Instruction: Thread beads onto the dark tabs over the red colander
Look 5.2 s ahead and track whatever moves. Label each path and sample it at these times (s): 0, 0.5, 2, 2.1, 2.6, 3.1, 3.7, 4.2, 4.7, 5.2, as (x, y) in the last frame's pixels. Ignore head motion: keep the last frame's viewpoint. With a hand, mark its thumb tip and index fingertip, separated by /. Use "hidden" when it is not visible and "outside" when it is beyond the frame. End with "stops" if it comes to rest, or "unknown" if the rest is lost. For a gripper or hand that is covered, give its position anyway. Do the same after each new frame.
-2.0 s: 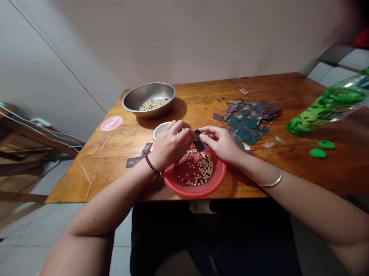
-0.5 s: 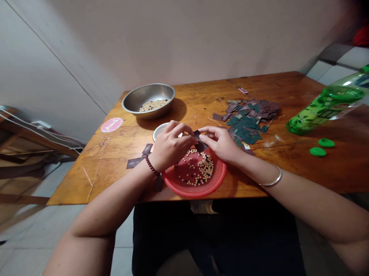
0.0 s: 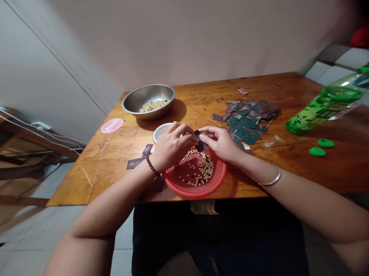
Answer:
left hand: (196, 145)/(195, 142) (196, 144)/(195, 142) (193, 142)/(192, 140) (194, 143)/(193, 140) (194, 142)/(194, 139) (194, 142)/(194, 140) (189, 140)/(187, 139) (176, 132)/(169, 131) (179, 138)/(176, 138) (177, 129)/(176, 130)

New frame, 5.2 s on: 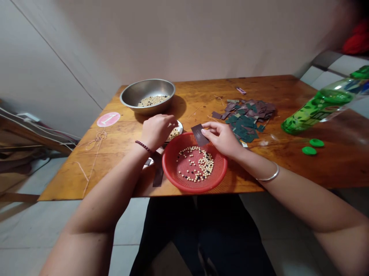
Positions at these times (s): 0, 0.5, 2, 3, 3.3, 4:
left hand: (177, 125)/(176, 126) (195, 141)/(195, 140) (194, 138)/(192, 130) (193, 137)/(189, 133) stops

